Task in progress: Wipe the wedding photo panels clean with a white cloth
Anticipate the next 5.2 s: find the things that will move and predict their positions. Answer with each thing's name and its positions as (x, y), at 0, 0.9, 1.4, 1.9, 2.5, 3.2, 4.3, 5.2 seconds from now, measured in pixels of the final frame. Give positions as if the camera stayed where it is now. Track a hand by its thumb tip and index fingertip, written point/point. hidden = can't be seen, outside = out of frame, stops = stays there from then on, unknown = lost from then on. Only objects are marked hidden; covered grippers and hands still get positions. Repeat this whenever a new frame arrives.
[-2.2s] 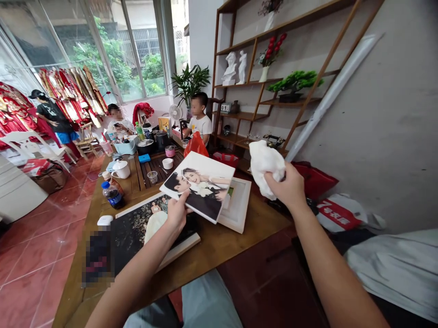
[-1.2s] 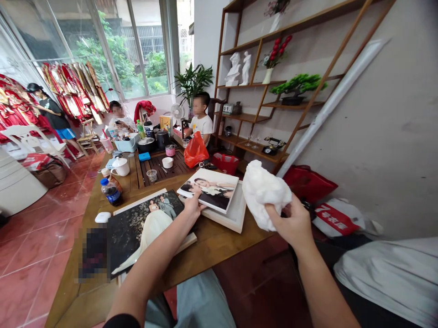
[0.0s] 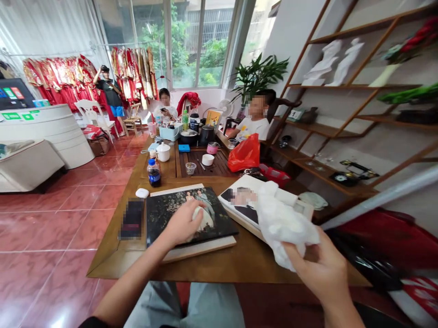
white cloth: hidden (198, 216) (204, 210) (209, 210) (208, 211) (219, 220) (198, 225) (186, 234)
left hand: (203, 212)/(209, 209) (171, 208)/(165, 196) (168, 205)/(165, 195) stops

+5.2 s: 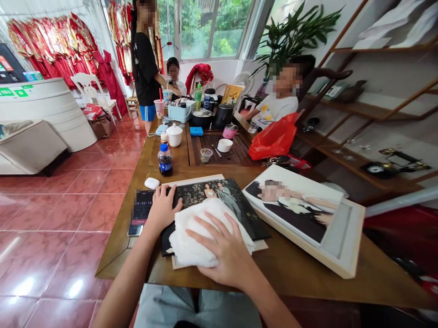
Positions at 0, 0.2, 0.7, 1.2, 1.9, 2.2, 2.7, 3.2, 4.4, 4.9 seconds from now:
white cloth: (204, 233) (215, 229) (222, 231) (241, 224) (233, 222) (230, 225) (242, 222) (211, 231) (245, 221) (224, 225)
right hand: (204, 260)/(186, 232) (213, 252)/(197, 227) (219, 252)/(203, 228) (231, 237)/(221, 217) (222, 238)/(214, 218) (219, 243)/(210, 221) (233, 237)/(223, 217) (205, 254)/(194, 227) (234, 235)/(226, 215) (218, 243)/(206, 220)

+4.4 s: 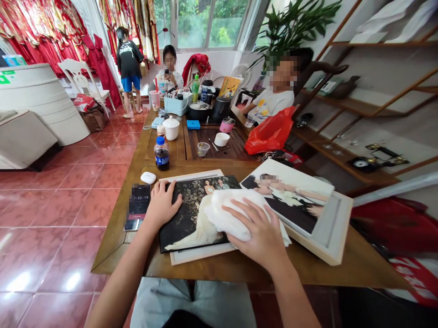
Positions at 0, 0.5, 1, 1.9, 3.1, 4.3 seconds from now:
white cloth: (241, 214) (220, 219) (218, 210) (221, 194) (230, 199) (229, 207)
right hand: (230, 228)/(222, 209) (214, 236)/(203, 214) (204, 223)/(200, 203) (208, 205)/(203, 186) (217, 211)/(211, 192) (218, 223)/(210, 200)

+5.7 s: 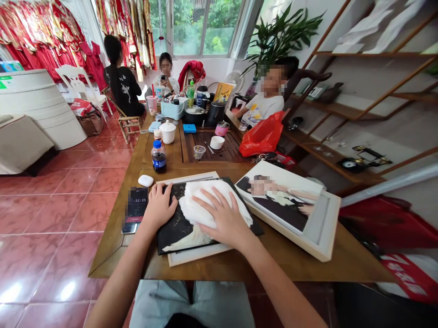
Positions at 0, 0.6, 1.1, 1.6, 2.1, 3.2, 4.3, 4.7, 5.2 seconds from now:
white cloth: (211, 203) (207, 200) (209, 206) (205, 198) (212, 207) (215, 193) (239, 201) (233, 216) (199, 226)
right hand: (200, 221)/(192, 198) (196, 219)/(187, 197) (199, 226)/(188, 202) (192, 215)/(185, 194) (200, 225)/(191, 202) (202, 204)/(197, 186) (222, 213)/(217, 194) (222, 233)/(208, 211) (196, 255)/(176, 225)

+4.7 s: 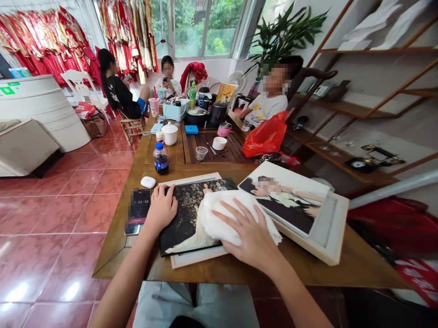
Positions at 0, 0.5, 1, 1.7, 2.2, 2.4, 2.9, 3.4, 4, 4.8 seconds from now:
white cloth: (236, 217) (201, 227) (242, 212) (208, 222) (245, 215) (227, 218) (208, 202) (211, 204) (212, 194) (224, 209)
right hand: (225, 235)/(210, 212) (199, 256)/(179, 226) (230, 227)/(219, 207) (207, 249)/(187, 222) (234, 229)/(223, 209) (218, 236)/(204, 214) (196, 222)/(187, 200) (198, 221)/(189, 200) (199, 209)/(193, 190) (213, 223)/(204, 202)

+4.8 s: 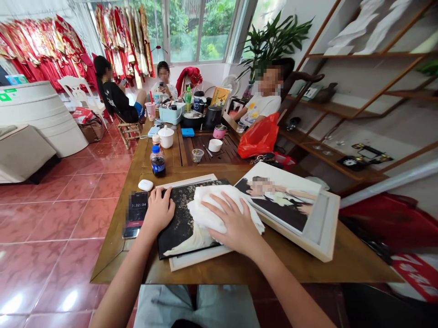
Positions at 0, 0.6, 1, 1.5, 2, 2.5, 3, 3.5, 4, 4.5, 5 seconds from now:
white cloth: (221, 210) (230, 211) (227, 198) (233, 200) (243, 209) (228, 196) (233, 210) (223, 200) (222, 209) (213, 203) (215, 207)
right hand: (210, 225)/(201, 204) (219, 226)/(210, 205) (214, 210)/(209, 192) (220, 211)/(215, 193) (226, 220)/(221, 201) (214, 207)/(211, 189) (219, 222)/(213, 203) (209, 212)/(204, 193) (209, 222)/(203, 202) (201, 216)/(195, 197) (200, 220)/(194, 199)

